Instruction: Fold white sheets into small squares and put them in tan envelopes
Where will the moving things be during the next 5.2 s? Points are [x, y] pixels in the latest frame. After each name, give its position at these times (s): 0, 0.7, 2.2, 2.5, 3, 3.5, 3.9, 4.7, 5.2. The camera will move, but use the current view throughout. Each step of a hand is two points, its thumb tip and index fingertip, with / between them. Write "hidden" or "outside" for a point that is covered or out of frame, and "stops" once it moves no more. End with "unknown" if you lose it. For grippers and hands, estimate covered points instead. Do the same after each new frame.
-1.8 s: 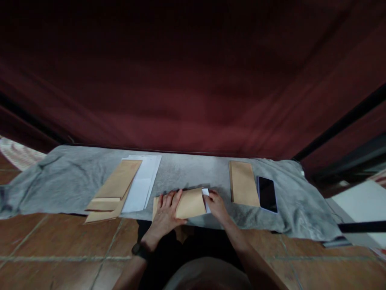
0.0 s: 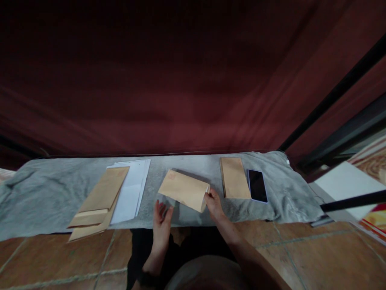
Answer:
right hand: [203, 192]/[200, 192] [206, 204]/[203, 199] [193, 197]/[188, 187] [189, 181]/[186, 172] [195, 202]/[189, 192] [199, 207]/[192, 205] [191, 223]/[186, 211] [199, 219]/[193, 208] [199, 219]/[192, 208]

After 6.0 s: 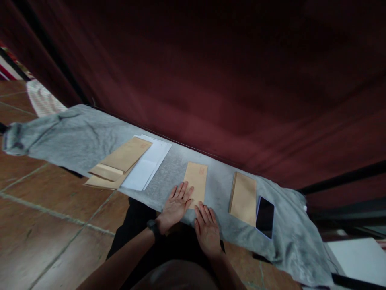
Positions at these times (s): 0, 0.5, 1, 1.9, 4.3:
tan envelope: [194, 184] [193, 185] [207, 176] [200, 186] [246, 196]
left hand: [190, 200]/[193, 189] [184, 200]/[181, 183] [204, 195]/[201, 181] [205, 189]/[208, 180] [191, 211]/[196, 199]
right hand: [197, 220]/[195, 207] [196, 214]/[194, 204] [205, 198]/[200, 198] [198, 216]/[199, 202] [259, 218]/[258, 213]

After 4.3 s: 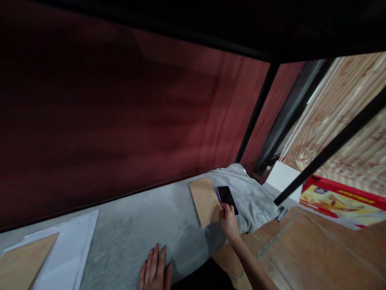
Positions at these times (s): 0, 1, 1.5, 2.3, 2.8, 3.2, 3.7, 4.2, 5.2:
white paper sheet: [68, 250] [68, 250] [68, 250] [68, 250] [68, 250] [53, 271] [54, 276] [56, 269] [124, 234]
left hand: [165, 269]/[164, 248] [170, 259]/[168, 241] [198, 204]/[199, 199] [101, 277]/[89, 263] outside outside outside outside outside
right hand: [223, 211]/[221, 206] [204, 205]/[203, 193] [208, 196]/[206, 195] [170, 254]/[165, 239] [169, 259]/[164, 244] [169, 258]/[163, 245] [154, 255]/[147, 248] [85, 268]/[83, 272] [151, 221]/[154, 221]

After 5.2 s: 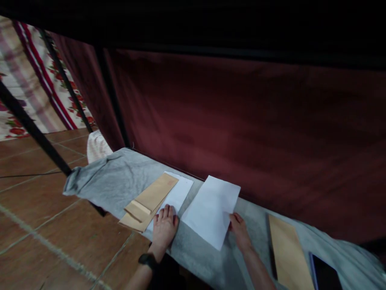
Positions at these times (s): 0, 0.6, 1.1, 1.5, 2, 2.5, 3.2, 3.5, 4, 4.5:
white paper sheet: [211, 209] [230, 227] [230, 237] [230, 240] [229, 241] [227, 226] [228, 231] [228, 231] [223, 229] [227, 232]
left hand: [173, 217]/[172, 208] [205, 217]/[204, 219] [215, 251]/[205, 236] [211, 260]/[208, 244] [199, 246]/[201, 243] [205, 228]/[201, 211] [225, 231]/[225, 219] [220, 225]/[215, 211] [216, 224]/[214, 210] [213, 225]/[209, 213]
right hand: [233, 218]/[232, 219] [249, 245]/[243, 236] [250, 245]/[247, 232] [239, 255]/[232, 238] [255, 268]/[245, 257] [248, 245]/[248, 235] [229, 242]/[228, 229] [240, 240]/[243, 227] [227, 226]/[230, 216] [241, 238]/[248, 227]

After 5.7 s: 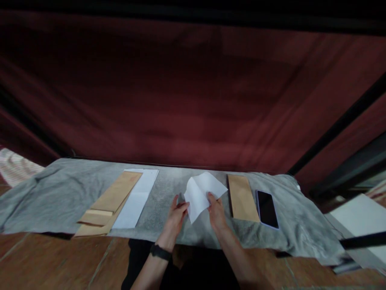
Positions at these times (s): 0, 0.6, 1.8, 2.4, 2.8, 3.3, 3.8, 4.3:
white paper sheet: [202, 193] [196, 205] [192, 203] [191, 203] [193, 203] stops
left hand: [186, 203]/[179, 194] [175, 204]/[177, 189] [203, 206]/[203, 194] [202, 217]/[206, 206] [199, 233]/[204, 218] [201, 228]/[202, 213] [204, 202]/[206, 191] [208, 204]/[210, 193]
right hand: [212, 193]/[207, 190] [221, 210]/[220, 202] [209, 202]/[210, 192] [204, 200]/[206, 190] [210, 212]/[211, 200] [209, 231]/[209, 216] stops

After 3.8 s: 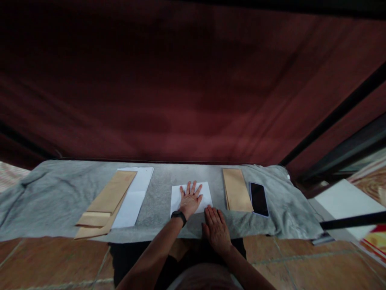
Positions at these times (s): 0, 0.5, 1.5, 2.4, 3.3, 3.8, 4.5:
white paper sheet: [191, 198] [191, 199] [192, 199] [195, 191] [197, 195] [193, 206] [190, 196]
left hand: [200, 197]/[202, 186] [204, 198]/[206, 188] [183, 200]/[177, 190] [177, 201]/[173, 192] [186, 195]/[186, 186] [175, 220]/[183, 209] [178, 206]/[176, 196]
right hand: [205, 224]/[205, 210] [206, 223]/[205, 211] [205, 192]/[206, 183] [208, 188]/[210, 190] [207, 208]/[207, 209] [204, 219]/[202, 222] [205, 200]/[204, 198]

